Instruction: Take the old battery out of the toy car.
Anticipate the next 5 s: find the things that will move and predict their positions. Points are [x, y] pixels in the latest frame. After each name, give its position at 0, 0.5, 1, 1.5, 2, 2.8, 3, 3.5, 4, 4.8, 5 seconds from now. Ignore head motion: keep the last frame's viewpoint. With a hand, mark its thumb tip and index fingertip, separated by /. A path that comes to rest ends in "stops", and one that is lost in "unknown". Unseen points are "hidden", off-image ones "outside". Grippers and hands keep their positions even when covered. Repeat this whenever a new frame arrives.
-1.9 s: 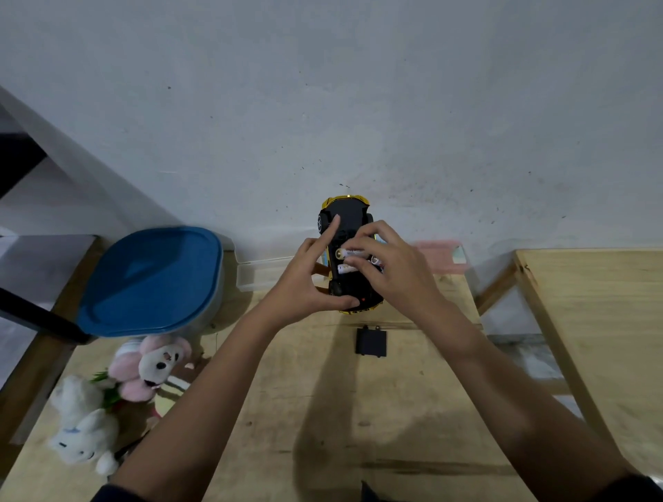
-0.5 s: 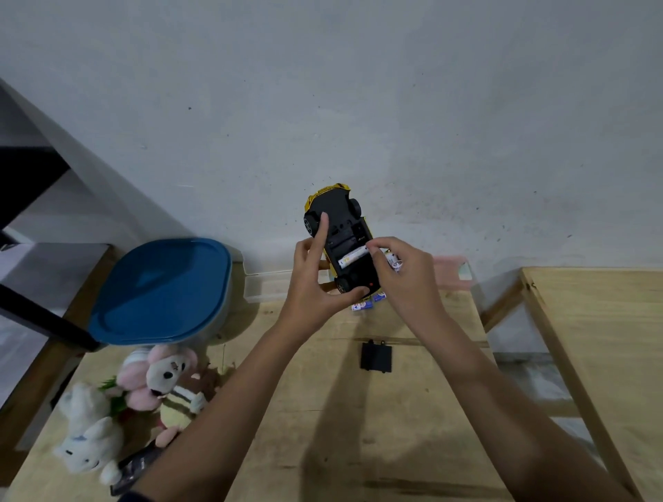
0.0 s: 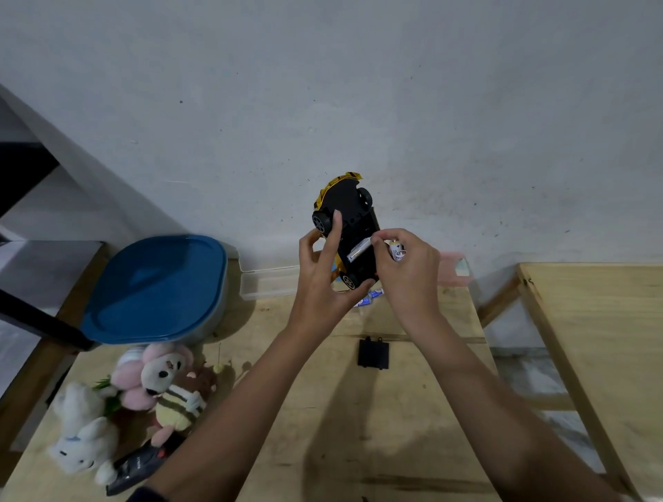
gold toy car: [349, 228] [354, 228] [354, 223] [360, 245] [359, 248] [359, 261] [358, 261] [361, 272] [357, 272] [354, 281] [353, 283]
white battery: [359, 249] [363, 248] [361, 253] [361, 253] [356, 265] [366, 285] [366, 288] [366, 290] [363, 295] [362, 302] [360, 305]
pair of white batteries: [397, 250] [402, 245] [417, 235] [404, 235] [402, 240] [397, 252] [397, 254] [399, 259] [392, 263] [392, 272] [390, 275]
left hand: [373, 278]/[334, 210] [376, 278]/[344, 211] [376, 277]/[335, 197] [357, 291]/[351, 206] [366, 265]/[334, 193] [380, 284]/[338, 211] [378, 283]/[336, 214] [360, 288]/[336, 225] [380, 292]/[335, 228] [365, 298]/[339, 248] [374, 302]/[344, 249]
right hand: [378, 234]/[372, 235] [376, 229]/[376, 236] [385, 220]/[384, 221] [372, 222]/[384, 169] [367, 228]/[373, 181] [366, 250]/[366, 204] [365, 253]/[366, 209] [368, 256]/[367, 212] [362, 263]/[361, 219] [363, 272]/[360, 229] [360, 274]/[358, 230]

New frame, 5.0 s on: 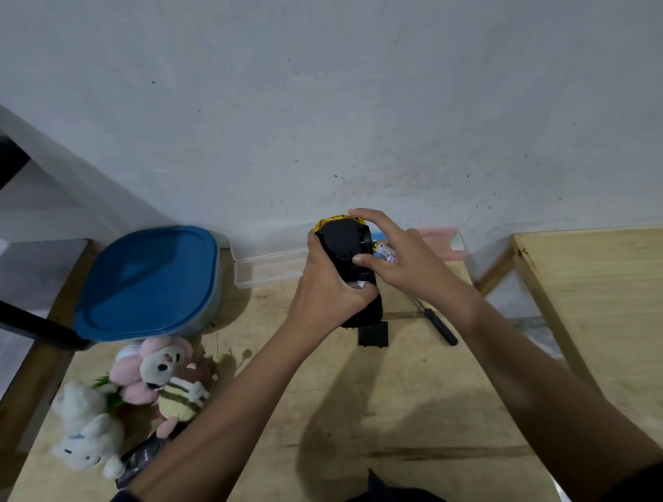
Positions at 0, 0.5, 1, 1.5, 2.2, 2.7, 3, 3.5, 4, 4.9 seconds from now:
gold toy car: [348, 263] [343, 263] [342, 262] [344, 264] [350, 276] [355, 280] [356, 267] [324, 231] [324, 231] [344, 235]
white battery: [356, 285] [356, 284] hidden hidden hidden [354, 291] [359, 279] [359, 279] [331, 243] [346, 245]
pair of white batteries: [384, 253] [379, 253] [377, 256] [377, 257] [384, 261] [391, 253] [395, 240] [387, 255] [388, 252] [376, 235]
left hand: [370, 280]/[337, 229] [371, 284]/[329, 231] [373, 278]/[318, 230] [371, 285]/[321, 233] [375, 293]/[337, 243] [374, 289]/[328, 223] [370, 315]/[321, 217] [356, 277]/[285, 196] [352, 272]/[280, 195] [373, 289]/[313, 201]
right hand: [354, 253]/[350, 209] [350, 257]/[341, 215] [347, 259]/[341, 217] [344, 261]/[342, 218] [350, 265]/[347, 226] [360, 254]/[358, 221] [370, 241]/[365, 204] [356, 250]/[350, 226] [355, 247]/[344, 229] [343, 234]/[339, 223]

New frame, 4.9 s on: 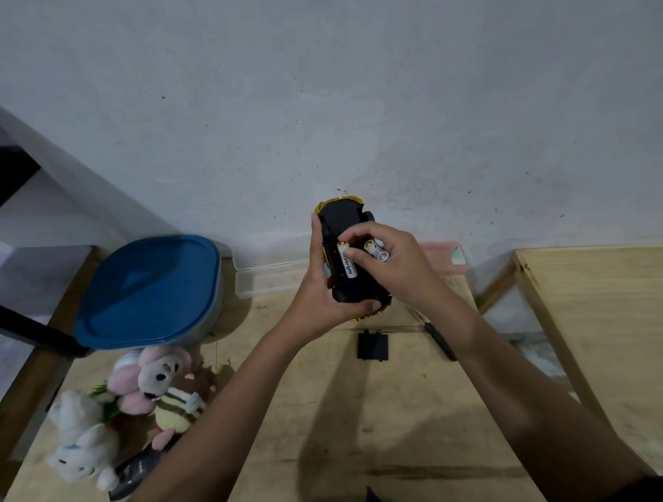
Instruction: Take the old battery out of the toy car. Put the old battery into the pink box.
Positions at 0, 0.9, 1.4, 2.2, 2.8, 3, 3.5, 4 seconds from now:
gold toy car: [345, 248] [292, 329] [322, 329] [315, 319] stops
pink box: [443, 258] [443, 258] [443, 258] [443, 258] [446, 255] [447, 253] [446, 249] [443, 243]
white battery: [347, 260] [363, 310] [370, 328] [464, 287] [450, 275] [451, 275] [454, 274] [440, 254]
pair of white batteries: [377, 250] [376, 316] [382, 337] [468, 290] [457, 279] [458, 279] [461, 278] [443, 259]
left hand: [373, 304]/[315, 215] [298, 368]/[288, 303] [335, 361]/[328, 313] [426, 267]/[422, 245] [438, 267]/[437, 244] [439, 267]/[438, 243] [436, 265]/[437, 243] [436, 232]/[447, 227]
right hand: [345, 248]/[340, 237] [353, 310]/[359, 309] [357, 328]/[364, 328] [451, 282]/[453, 282] [443, 269]/[451, 279] [443, 268]/[450, 277] [444, 266]/[447, 266] [431, 249]/[430, 250]

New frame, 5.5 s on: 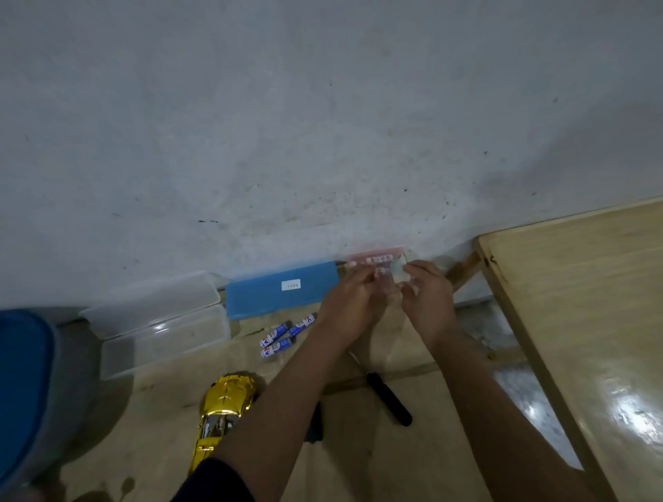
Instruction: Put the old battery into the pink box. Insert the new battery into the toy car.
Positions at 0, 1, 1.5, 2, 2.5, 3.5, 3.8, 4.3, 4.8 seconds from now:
gold toy car: [223, 417] [203, 444] [149, 496] outside hidden hidden hidden outside outside
pink box: [379, 267] [378, 287] stops
blue battery: [277, 348] [280, 357] [237, 362] [71, 450] outside outside outside [80, 453] [147, 363]
left hand: [379, 292]/[382, 275] [260, 459]/[223, 403] [215, 434]/[185, 379] [51, 432]/[1, 344] outside outside outside outside/[7, 377] [204, 464]/[67, 313]
right hand: [410, 285]/[407, 267] [279, 361]/[273, 348] [235, 358]/[230, 352] [101, 419]/[103, 418] [70, 482]/[73, 465] [26, 484]/[16, 482] [52, 494]/outside [125, 442]/[128, 428] [194, 366]/[182, 338]

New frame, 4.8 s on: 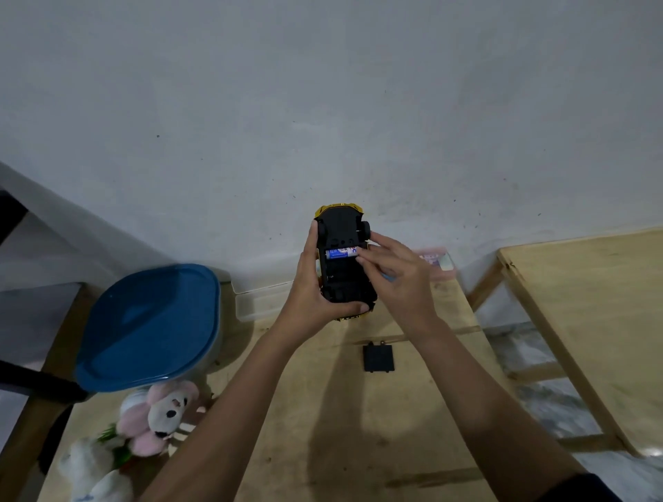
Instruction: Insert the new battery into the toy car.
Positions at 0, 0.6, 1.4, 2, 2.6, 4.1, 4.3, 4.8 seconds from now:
gold toy car: [343, 261] [320, 264] [340, 266] [346, 263] [323, 277] [297, 278] [304, 272] [303, 275]
blue battery: [343, 253] [297, 268] stops
blue battery: [355, 299] [355, 299] [363, 253] [344, 268] [317, 282] [300, 278] stops
blue battery: [374, 291] [374, 291] hidden hidden hidden [344, 266] [329, 258] [307, 287]
left hand: [368, 307]/[319, 220] [340, 299]/[297, 237] [361, 296]/[315, 238] [367, 308]/[325, 234] [341, 324]/[302, 244] [319, 313]/[275, 253] [327, 306]/[279, 245] [329, 320]/[274, 240]
right hand: [364, 258]/[360, 242] [369, 273]/[363, 268] [356, 256]/[360, 250] [348, 274]/[343, 263] [316, 279]/[315, 280] [344, 265]/[350, 253] [332, 257]/[343, 252] [318, 289]/[327, 288]

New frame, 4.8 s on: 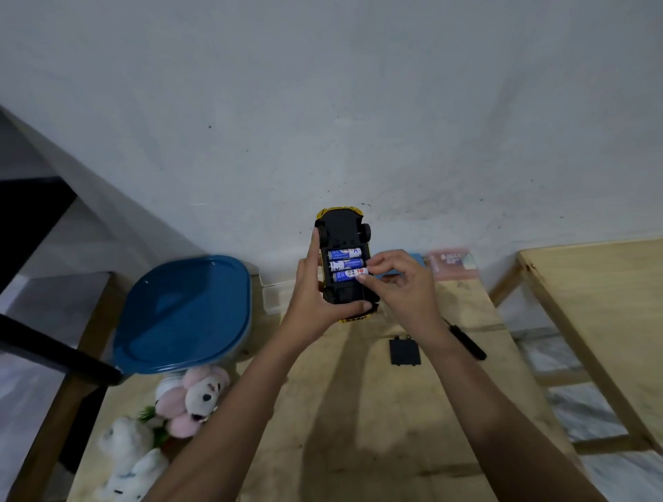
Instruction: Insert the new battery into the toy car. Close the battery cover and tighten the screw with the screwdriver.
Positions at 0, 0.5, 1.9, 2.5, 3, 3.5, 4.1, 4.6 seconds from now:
gold toy car: [345, 263] [341, 262] [347, 281] [335, 303] [345, 299] [367, 296] stops
black battery cover: [404, 351] [404, 351] [404, 351] [404, 350] [407, 350] [388, 283] [375, 276] [372, 282]
blue battery: [350, 274] [344, 277] [349, 294] [365, 304] stops
left hand: [371, 306]/[317, 229] [365, 309]/[313, 221] [346, 290]/[324, 241] [342, 320]/[312, 270] [350, 317]/[321, 265] [371, 316]/[343, 258] [379, 300]/[343, 248] [377, 308]/[342, 249]
right hand: [358, 277]/[368, 276] [359, 272]/[358, 253] [358, 290]/[358, 263] [410, 359]/[412, 336] [419, 355]/[423, 349] [405, 280]/[411, 267] [390, 272]/[394, 263] [387, 278]/[390, 268]

